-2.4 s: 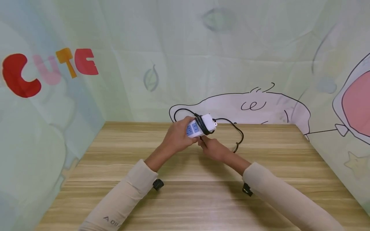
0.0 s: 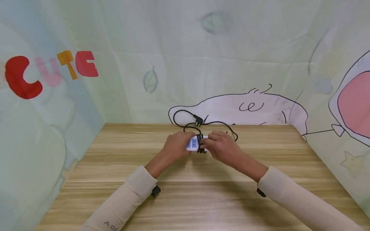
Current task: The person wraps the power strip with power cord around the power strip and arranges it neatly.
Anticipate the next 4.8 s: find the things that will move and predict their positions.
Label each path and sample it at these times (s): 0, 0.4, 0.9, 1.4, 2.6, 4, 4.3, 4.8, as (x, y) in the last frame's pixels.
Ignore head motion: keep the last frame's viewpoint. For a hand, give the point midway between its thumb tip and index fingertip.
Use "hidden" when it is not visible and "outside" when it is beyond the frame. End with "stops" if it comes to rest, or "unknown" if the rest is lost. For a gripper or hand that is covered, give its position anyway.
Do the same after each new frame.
white power strip with black cord: (198, 143) (199, 143) (201, 142) (203, 140) (205, 137) (203, 128) (202, 126) (197, 124)
left hand: (186, 143) (187, 142) (188, 140) (190, 138) (194, 136) (191, 129) (190, 128) (186, 128)
right hand: (195, 144) (194, 140) (195, 133) (195, 128) (198, 125) (193, 136) (191, 136) (191, 139)

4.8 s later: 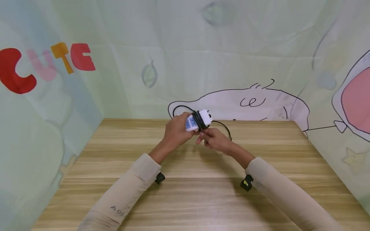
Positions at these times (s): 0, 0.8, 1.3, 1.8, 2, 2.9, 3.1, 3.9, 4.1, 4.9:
white power strip with black cord: (198, 121) (190, 118) (191, 119) (194, 127) (197, 130) (203, 139) (204, 139) (204, 138) (205, 136) (207, 133)
left hand: (186, 124) (178, 121) (178, 122) (182, 128) (185, 130) (190, 138) (190, 137) (190, 137) (190, 136) (195, 133)
right hand: (191, 135) (193, 146) (197, 146) (197, 138) (196, 133) (195, 128) (196, 127) (196, 124) (197, 123) (199, 127)

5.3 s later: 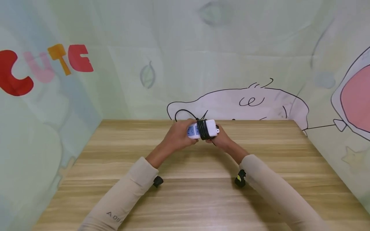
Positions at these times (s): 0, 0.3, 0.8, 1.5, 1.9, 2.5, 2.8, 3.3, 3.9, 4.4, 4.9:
white power strip with black cord: (202, 130) (201, 129) (202, 128) (199, 123) (195, 121) (194, 120) (194, 120) (192, 118) (191, 119) (192, 128) (196, 141)
left hand: (190, 131) (190, 131) (189, 131) (187, 128) (183, 126) (183, 125) (183, 125) (181, 123) (179, 124) (178, 132) (182, 139)
right hand: (195, 131) (194, 131) (193, 135) (190, 138) (189, 139) (193, 142) (194, 144) (194, 146) (193, 142) (191, 140) (189, 136)

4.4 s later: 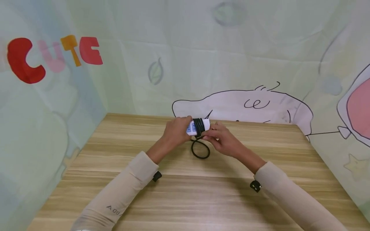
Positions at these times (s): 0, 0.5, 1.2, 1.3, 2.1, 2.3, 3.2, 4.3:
white power strip with black cord: (198, 126) (200, 139) (205, 144) (206, 144) (211, 137) (210, 136) (203, 118) (197, 113)
left hand: (183, 130) (187, 137) (190, 139) (191, 139) (197, 135) (197, 134) (192, 122) (185, 118)
right hand: (196, 139) (194, 134) (199, 130) (199, 130) (203, 124) (202, 125) (203, 132) (192, 145)

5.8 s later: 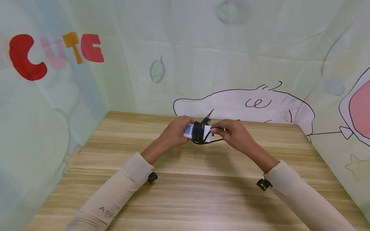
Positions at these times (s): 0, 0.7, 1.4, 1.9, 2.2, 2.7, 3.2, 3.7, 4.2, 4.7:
white power strip with black cord: (198, 132) (202, 136) (205, 131) (205, 125) (204, 124) (203, 122) (201, 119) (195, 117) (193, 126) (198, 142)
left hand: (184, 131) (188, 135) (193, 133) (194, 129) (194, 129) (192, 128) (189, 125) (183, 122) (178, 129) (184, 139)
right hand: (204, 130) (206, 127) (206, 121) (207, 126) (206, 130) (205, 129) (203, 128) (199, 135) (197, 138) (196, 142)

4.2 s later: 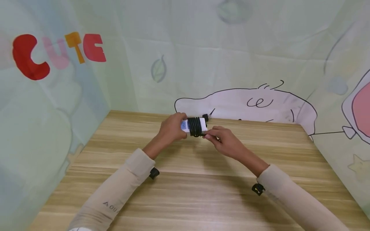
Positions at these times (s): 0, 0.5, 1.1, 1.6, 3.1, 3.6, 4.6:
white power strip with black cord: (194, 126) (199, 141) (203, 144) (205, 145) (209, 125) (204, 122) (200, 118)
left hand: (179, 128) (185, 138) (188, 139) (190, 141) (194, 129) (189, 126) (184, 122)
right hand: (197, 138) (196, 141) (198, 135) (198, 132) (194, 131) (190, 139) (193, 141)

